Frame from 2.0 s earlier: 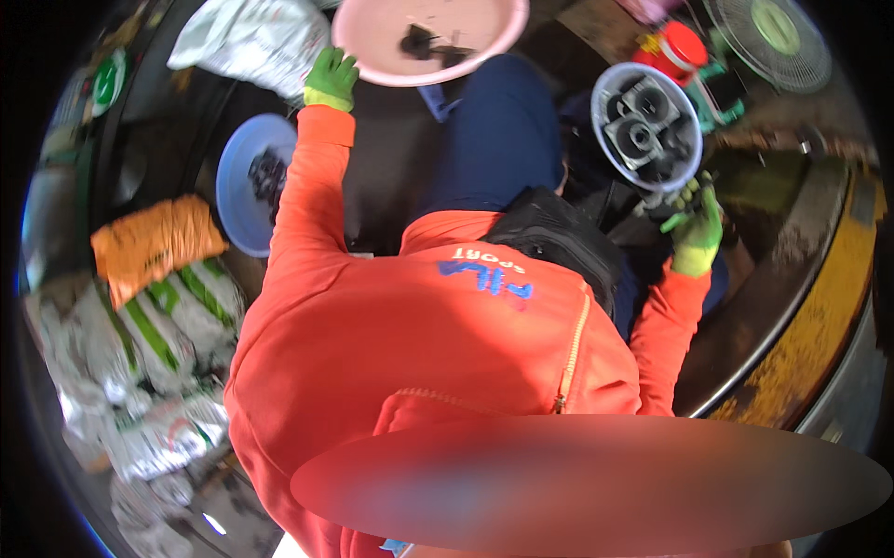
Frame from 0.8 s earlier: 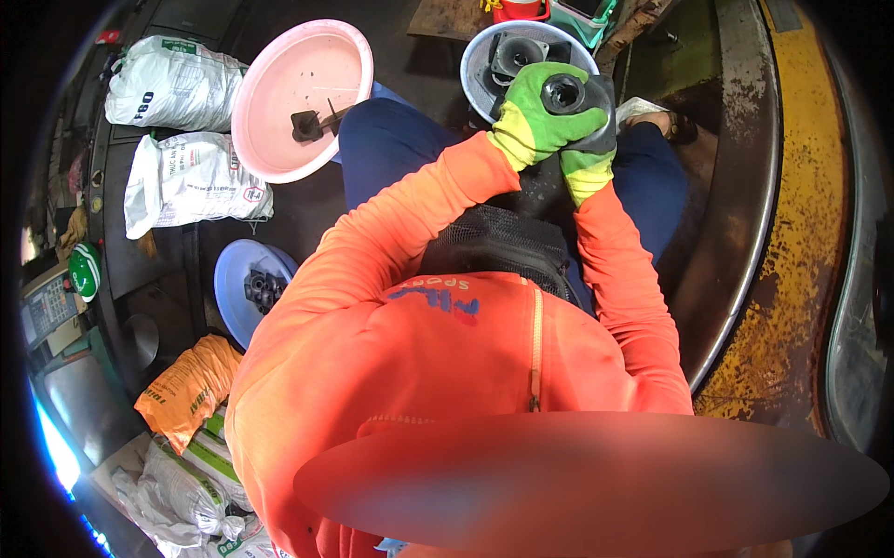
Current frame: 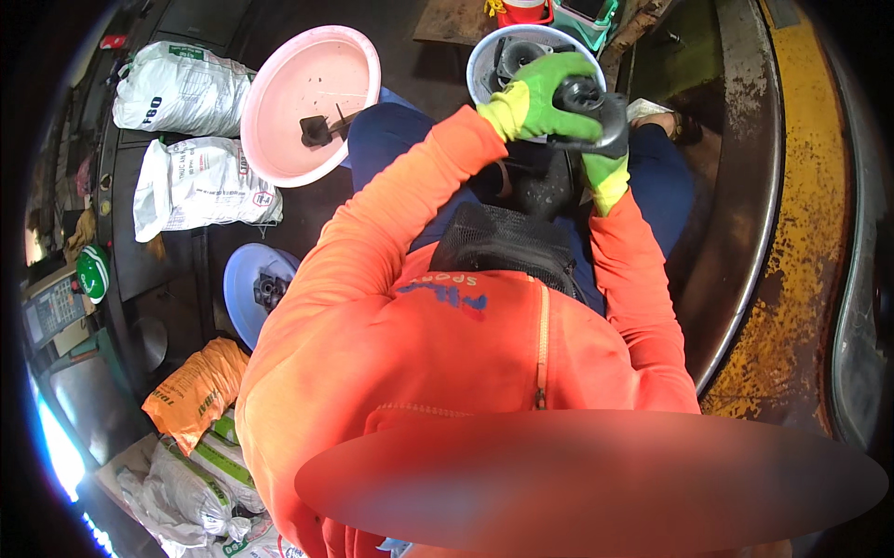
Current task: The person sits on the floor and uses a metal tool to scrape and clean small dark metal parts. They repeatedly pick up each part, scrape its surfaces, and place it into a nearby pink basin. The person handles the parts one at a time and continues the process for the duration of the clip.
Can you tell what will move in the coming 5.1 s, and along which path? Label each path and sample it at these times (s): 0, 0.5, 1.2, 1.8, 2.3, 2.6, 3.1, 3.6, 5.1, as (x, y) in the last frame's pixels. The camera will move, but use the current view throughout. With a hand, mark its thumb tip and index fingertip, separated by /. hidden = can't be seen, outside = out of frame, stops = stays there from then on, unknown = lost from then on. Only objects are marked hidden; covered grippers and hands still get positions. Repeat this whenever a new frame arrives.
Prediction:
black square-flanged horn part: (587, 112) (588, 121) (585, 113) (577, 125) (565, 165) (582, 115) (578, 132) (561, 169) (498, 52)
left hand: (597, 135)/(601, 95) (608, 143)/(607, 99) (594, 142)/(609, 104) (588, 144)/(600, 108) (563, 184)/(608, 160) (602, 138)/(604, 94) (591, 155)/(604, 119) (555, 195)/(591, 179) (558, 67)/(566, 46)
right hand: (570, 123)/(576, 96) (560, 130)/(575, 99) (562, 125)/(573, 92) (556, 137)/(566, 101) (561, 154)/(546, 123) (561, 126)/(573, 99) (554, 145)/(565, 110) (545, 185)/(539, 138) (605, 109)/(575, 110)

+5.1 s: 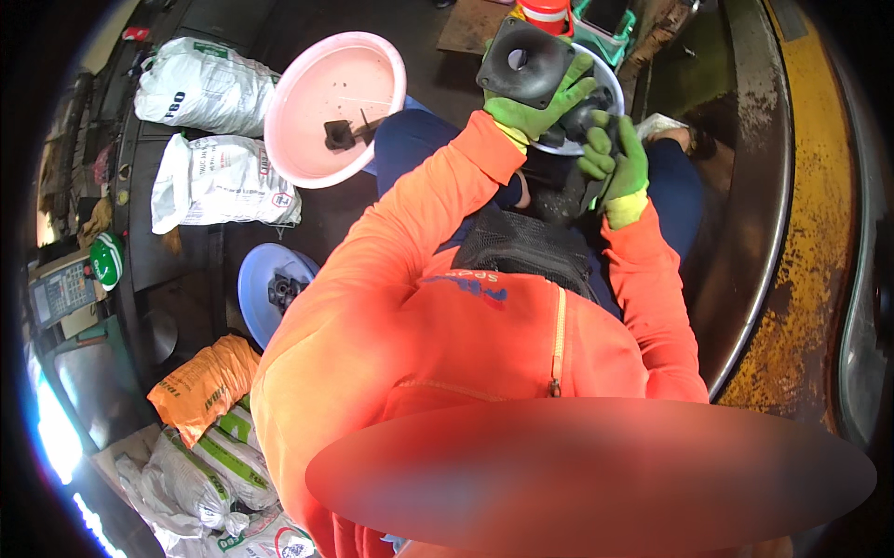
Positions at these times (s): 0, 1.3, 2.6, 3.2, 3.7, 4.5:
black square-flanged horn part: (524, 64) (535, 123) (552, 84) (539, 132) (531, 119) (551, 95)
thin metal scraping tool: (601, 186) (572, 122) (599, 134) (579, 131) (569, 125) (567, 125)
left hand: (579, 80)/(587, 61) (531, 93)/(563, 81) (549, 117)/(549, 42) (528, 87)/(568, 103) (525, 78)/(564, 84) (552, 91)/(562, 39)
right hand: (623, 122)/(594, 122) (580, 134)/(576, 112) (607, 116)/(579, 120) (585, 133)/(577, 110) (573, 137)/(569, 114) (574, 128)/(555, 123)

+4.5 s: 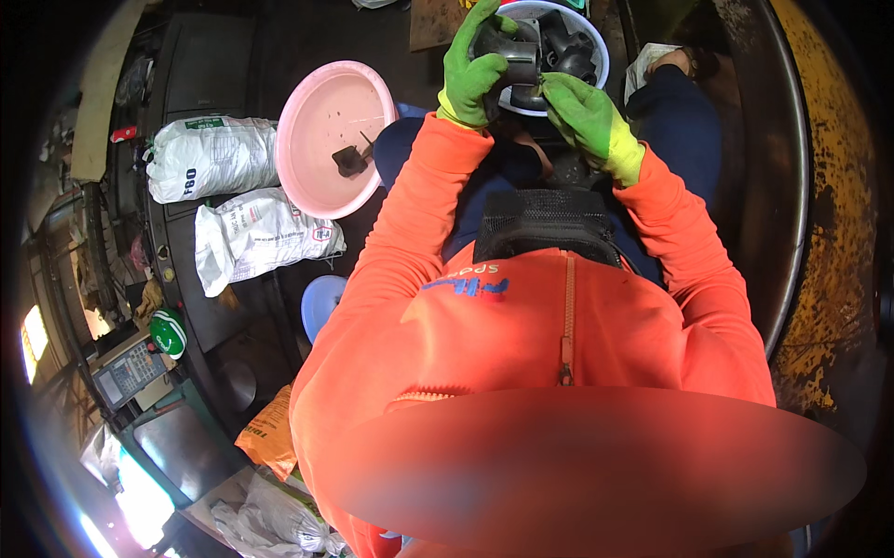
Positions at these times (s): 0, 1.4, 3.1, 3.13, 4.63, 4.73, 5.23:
black square-flanged horn part: (507, 61) (327, 339) (533, 66) (534, 64) (551, 117) (559, 90) (574, 75)
thin metal scraping tool: (542, 85) (606, 98) (590, 109) (585, 112) hidden hidden hidden
left hand: (500, 58)/(497, 3) (324, 301)/(324, 294) (558, 79)/(538, 44) (559, 75)/(539, 41) (548, 136)/(581, 107) (556, 113)/(576, 65) (592, 86)/(576, 50)
right hand: (548, 85)/(531, 87) (607, 57)/(584, 52) (578, 73)/(560, 75) (572, 79)/(559, 77) (561, 121)/(539, 95) (561, 107)/(549, 81) (558, 97)/(562, 56)

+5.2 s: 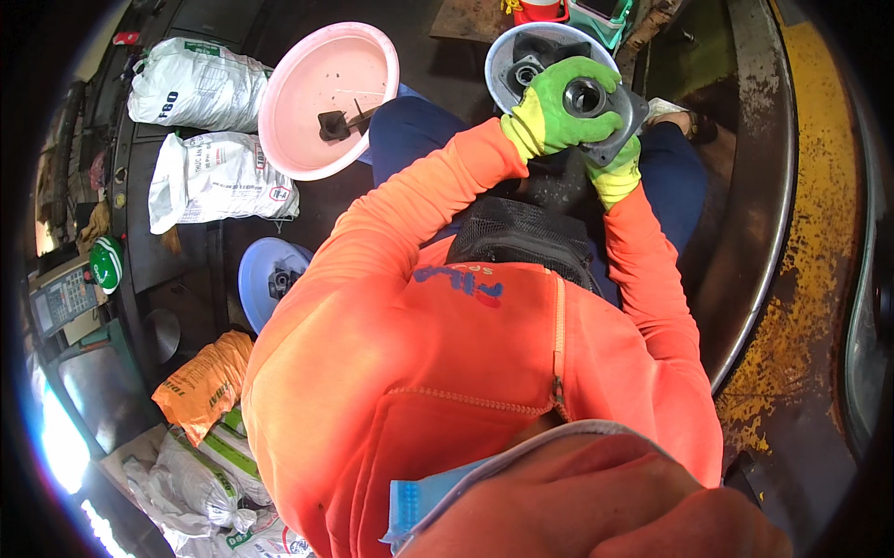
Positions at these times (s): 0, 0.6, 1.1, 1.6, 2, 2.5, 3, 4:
black square-flanged horn part: (596, 109) (571, 136) (599, 96) (589, 117) (579, 120) (593, 121) (571, 134) (599, 122)
left hand: (613, 124)/(610, 88) (574, 153)/(601, 139) (613, 125)/(607, 74) (609, 135)/(614, 100) (596, 140)/(615, 117) (612, 140)/(619, 103) (573, 152)/(605, 134) (613, 151)/(628, 105)
right hand: (571, 122)/(590, 88) (566, 149)/(550, 119) (572, 119)/(581, 97) (565, 134)/(581, 90) (579, 128)/(571, 96) (566, 135)/(581, 95) (558, 147)/(549, 105) (580, 121)/(592, 85)

